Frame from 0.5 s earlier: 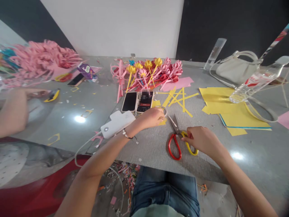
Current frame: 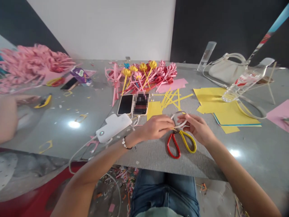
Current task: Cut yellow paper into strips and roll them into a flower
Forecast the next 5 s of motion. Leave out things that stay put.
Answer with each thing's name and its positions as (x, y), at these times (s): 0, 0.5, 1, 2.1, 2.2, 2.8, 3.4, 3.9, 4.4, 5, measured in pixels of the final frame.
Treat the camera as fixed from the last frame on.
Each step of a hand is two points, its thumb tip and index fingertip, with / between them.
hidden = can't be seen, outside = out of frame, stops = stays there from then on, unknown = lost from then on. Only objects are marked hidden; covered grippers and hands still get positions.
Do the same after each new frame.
red and yellow handled scissors: (178, 135) (178, 135) (178, 135) (182, 130) (184, 124) (183, 125) (182, 126) (183, 125) (185, 121) (181, 122)
thin white tape roll: (180, 119) (177, 117) (171, 119) (159, 105) (159, 104) (162, 107) (163, 108) (163, 110) stops
small yellow paper disc: (173, 127) (177, 127) (177, 129) (156, 116) (156, 115) (161, 114) (161, 115) (161, 116) (159, 117) (158, 105)
left hand: (172, 128)/(176, 130) (179, 130)/(180, 131) (177, 131)/(178, 133) (164, 113)/(166, 114) (164, 112)/(166, 112) (166, 115)/(166, 116) (165, 114)/(166, 116) (165, 115)/(167, 115) (160, 119)/(160, 119) (161, 106)/(159, 110)
right hand: (184, 115)/(179, 119) (176, 127)/(176, 133) (179, 124)/(176, 122) (183, 133)/(188, 134) (184, 129)/(189, 127) (180, 131)/(184, 128) (178, 132)/(189, 133) (181, 130)/(189, 131) (183, 126)/(188, 118) (181, 126)/(186, 122)

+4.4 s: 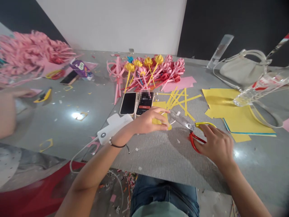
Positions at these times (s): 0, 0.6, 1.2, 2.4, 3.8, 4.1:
red and yellow handled scissors: (194, 130) (190, 130) (192, 121) stops
small yellow paper disc: (167, 125) (166, 112) (175, 126) (175, 127) (176, 129) (176, 129)
left hand: (168, 129)/(168, 128) (170, 115)/(167, 118) (179, 130)/(179, 130) (180, 130)/(176, 133) (181, 133)/(178, 136) (181, 133)/(178, 136)
right hand: (192, 135)/(199, 127) (190, 135)/(195, 130) (188, 128)/(188, 130) (186, 130)/(187, 133) (181, 130)/(183, 133) (182, 130)/(182, 132)

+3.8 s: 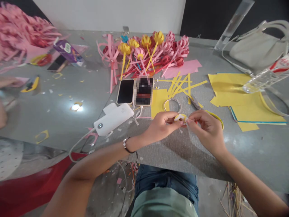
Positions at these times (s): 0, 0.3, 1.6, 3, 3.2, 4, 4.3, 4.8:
red and yellow handled scissors: (198, 108) (198, 108) (198, 108) (209, 112) (206, 113) (195, 123) (196, 122) (196, 121)
small yellow paper disc: (181, 118) (181, 118) (182, 119) (175, 110) (175, 109) stops
left hand: (187, 123)/(183, 126) (188, 123)/(184, 126) (187, 122)/(188, 123) (180, 113)/(180, 113) stops
right hand: (187, 119)/(189, 122) (188, 119)/(188, 122) (194, 122)/(191, 120) (207, 120)/(217, 123) unknown

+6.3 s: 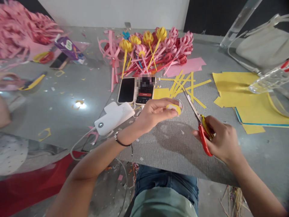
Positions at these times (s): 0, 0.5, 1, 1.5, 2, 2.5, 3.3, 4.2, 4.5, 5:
red and yellow handled scissors: (201, 124) (202, 117) (194, 114) stops
small yellow paper disc: (174, 108) (174, 107) (186, 129) (186, 128) (182, 121) (183, 124) (181, 122) stops
left hand: (178, 114)/(178, 113) (178, 111)/(179, 111) (193, 136)/(194, 134) (193, 134)/(194, 133) (189, 126)/(187, 127) (187, 129)/(186, 134) (189, 129)/(186, 130) (189, 127)/(187, 128) (189, 126)/(185, 127) (187, 127)/(185, 128)
right hand: (192, 131)/(209, 133) (202, 122)/(210, 119) (202, 119)/(201, 119) (198, 124)/(198, 126) (195, 125)/(196, 127) (188, 128)/(189, 130) (191, 127)/(187, 126) (193, 128)/(187, 124) (192, 128)/(187, 123) (192, 129)/(188, 125)

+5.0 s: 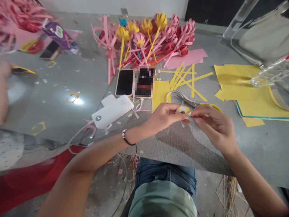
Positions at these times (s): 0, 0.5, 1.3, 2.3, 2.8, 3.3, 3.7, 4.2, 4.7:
red and yellow handled scissors: (196, 106) (196, 106) (196, 106) (196, 106) (200, 110) (195, 118) (188, 128) (191, 130) (190, 129)
small yellow paper disc: (183, 111) (183, 112) (181, 112) (186, 111) (179, 103) (188, 113) (193, 123) (195, 133) hidden
left hand: (190, 117)/(188, 118) (190, 118)/(189, 119) (189, 118)/(185, 122) (190, 116)/(183, 118) (183, 106)/(180, 110) (192, 117)/(190, 116) (195, 124)/(194, 125) (196, 134)/(198, 135) (194, 133)/(195, 135)
right hand: (196, 119)/(191, 115) (194, 120)/(189, 116) (193, 121)/(187, 114) (196, 117)/(196, 119) (197, 113)/(203, 107) unknown

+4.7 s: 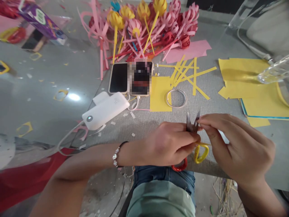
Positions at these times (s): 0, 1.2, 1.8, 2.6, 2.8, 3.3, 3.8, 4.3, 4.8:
red and yellow handled scissors: (192, 136) (191, 136) (192, 136) (191, 135) (191, 135) (192, 137) (184, 137) stops
small yellow paper disc: hidden hidden hidden hidden hidden hidden (189, 117) (197, 131) (191, 121)
left hand: (197, 141)/(199, 143) (196, 142)/(199, 143) (198, 143)/(197, 144) (197, 141)/(199, 142) (196, 142)/(199, 142) (197, 144)/(198, 148) (191, 122)/(190, 120) (204, 143)/(201, 138) (196, 128)/(195, 125)

